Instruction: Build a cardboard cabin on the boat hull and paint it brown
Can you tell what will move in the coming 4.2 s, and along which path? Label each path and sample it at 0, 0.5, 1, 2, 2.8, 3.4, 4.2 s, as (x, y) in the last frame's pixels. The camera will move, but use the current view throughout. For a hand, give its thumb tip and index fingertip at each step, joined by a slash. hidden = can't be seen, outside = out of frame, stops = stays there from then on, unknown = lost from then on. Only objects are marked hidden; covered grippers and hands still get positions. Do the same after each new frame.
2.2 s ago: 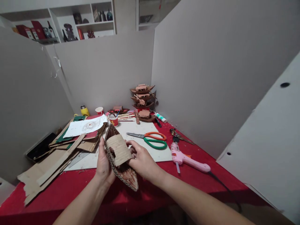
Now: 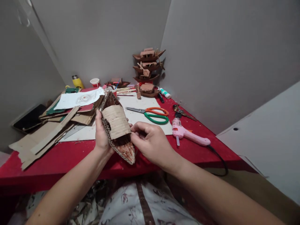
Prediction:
cardboard boat with unpainted arched canopy: (117, 128) (112, 130) (118, 138) (120, 138) (124, 146) (126, 141) (132, 138)
left hand: (99, 111)/(120, 112) (94, 110)/(117, 111) (107, 109)/(122, 106) (107, 110)/(124, 107) (122, 114)/(138, 123) (125, 122)/(129, 131) (120, 141)/(125, 136)
right hand: (133, 135)/(131, 139) (130, 138)/(130, 138) (119, 154)/(120, 102) (110, 147)/(107, 120) (129, 117)/(121, 106) (131, 121)/(126, 128) (133, 127)/(130, 128)

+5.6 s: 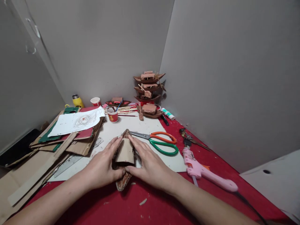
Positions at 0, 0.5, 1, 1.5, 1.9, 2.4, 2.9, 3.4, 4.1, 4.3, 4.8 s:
cardboard boat with unpainted arched canopy: (125, 159) (126, 161) (127, 169) (128, 170) (129, 169) (129, 164) (137, 179) (142, 178) (142, 185) (142, 186) (142, 192)
left hand: (123, 170)/(123, 137) (121, 165)/(124, 138) (117, 171)/(127, 145) (121, 174)/(128, 149) (124, 181)/(127, 144) (132, 162)/(128, 141) (137, 157)/(128, 148) (141, 155)/(128, 148) (138, 193)/(145, 162) (132, 194)/(141, 166) (128, 196)/(138, 174)
right hand: (129, 167)/(127, 136) (127, 163)/(121, 152) (127, 167)/(124, 165) (128, 171)/(124, 169) (140, 176)/(136, 148) (137, 175)/(130, 145) (145, 172)/(134, 163) (145, 172)/(136, 170) (145, 173)/(137, 172) (148, 176)/(139, 176) (152, 186)/(136, 177)

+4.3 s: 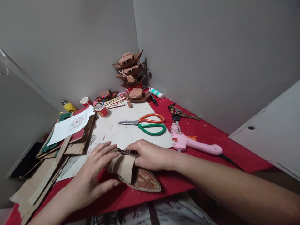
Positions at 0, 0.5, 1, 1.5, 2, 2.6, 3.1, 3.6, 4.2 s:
cardboard boat with unpainted arched canopy: (127, 171) (127, 175) (116, 175) (119, 179) (121, 182) (118, 180) stops
left hand: (117, 179)/(121, 155) (116, 181)/(121, 162) (95, 173)/(103, 160) (105, 176)/(112, 168) (108, 188)/(113, 183) (108, 188)/(113, 182) (114, 192)/(111, 167) (113, 185)/(113, 170) (113, 185)/(113, 173)
right hand: (133, 160)/(126, 162) (135, 168)/(123, 164) (130, 165)/(118, 162) (125, 169)/(118, 165) (126, 176)/(116, 171) (124, 193)/(114, 166) (120, 192)/(115, 170) (118, 188)/(116, 172) (120, 184)/(117, 176)

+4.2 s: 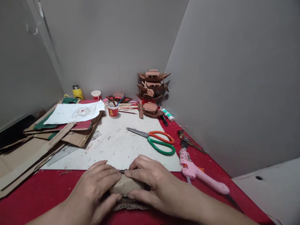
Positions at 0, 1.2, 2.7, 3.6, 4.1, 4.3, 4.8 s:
cardboard boat with unpainted arched canopy: (127, 191) (127, 194) (126, 212) (117, 156) (121, 160) (125, 160) (125, 166)
left hand: (117, 193)/(125, 180) (118, 197)/(122, 180) (114, 172)/(141, 181) (103, 141)/(112, 137) (108, 145)/(115, 143) (106, 143)/(109, 143) (100, 169)/(96, 147)
right hand: (129, 195)/(125, 184) (134, 197)/(131, 177) (187, 218)/(171, 216) (148, 216)/(143, 195) (143, 188)/(134, 179) (155, 173)/(146, 166) (160, 163)/(155, 155)

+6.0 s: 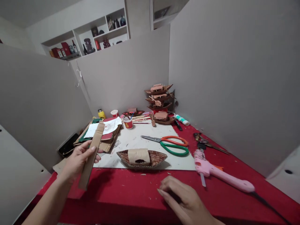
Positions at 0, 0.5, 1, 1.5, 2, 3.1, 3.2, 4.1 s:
long cardboard strip: (92, 156) (146, 203) (139, 195) (119, 187) (114, 190) (115, 177) (115, 176) (133, 178)
scissors with orange and green handles: (166, 142) (166, 142) (166, 142) (163, 142) (163, 142) (167, 187) (167, 187) (179, 192)
left hand: (98, 147)/(98, 143) (153, 197)/(156, 193) (148, 195)/(149, 200) (123, 177)/(126, 187) (117, 181)/(121, 186) (120, 164)/(124, 161) (120, 163)/(123, 157) (142, 171)/(144, 166)
right hand: (162, 189)/(166, 198) (165, 188)/(161, 194) (177, 152)/(173, 158) (171, 148)/(171, 144) (171, 147)/(171, 142) (171, 222)/(168, 191) (172, 220)/(169, 191) (173, 206)/(183, 201)

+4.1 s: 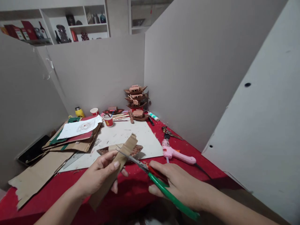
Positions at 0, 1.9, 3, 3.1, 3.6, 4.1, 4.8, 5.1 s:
long cardboard strip: (114, 171) hidden (77, 158) stops
scissors with orange and green handles: (152, 175) (137, 129) (143, 131) stops
small cardboard piece: hidden (140, 139) (141, 172) (142, 176) (144, 189) (139, 197) (140, 198) (143, 202)
right hand: (148, 188)/(155, 182) (139, 132)/(139, 128) (143, 168)/(143, 166) (144, 171)/(144, 169) (155, 197)/(148, 193) (154, 216)/(150, 204) (151, 208)/(145, 208) (149, 208)/(148, 207)

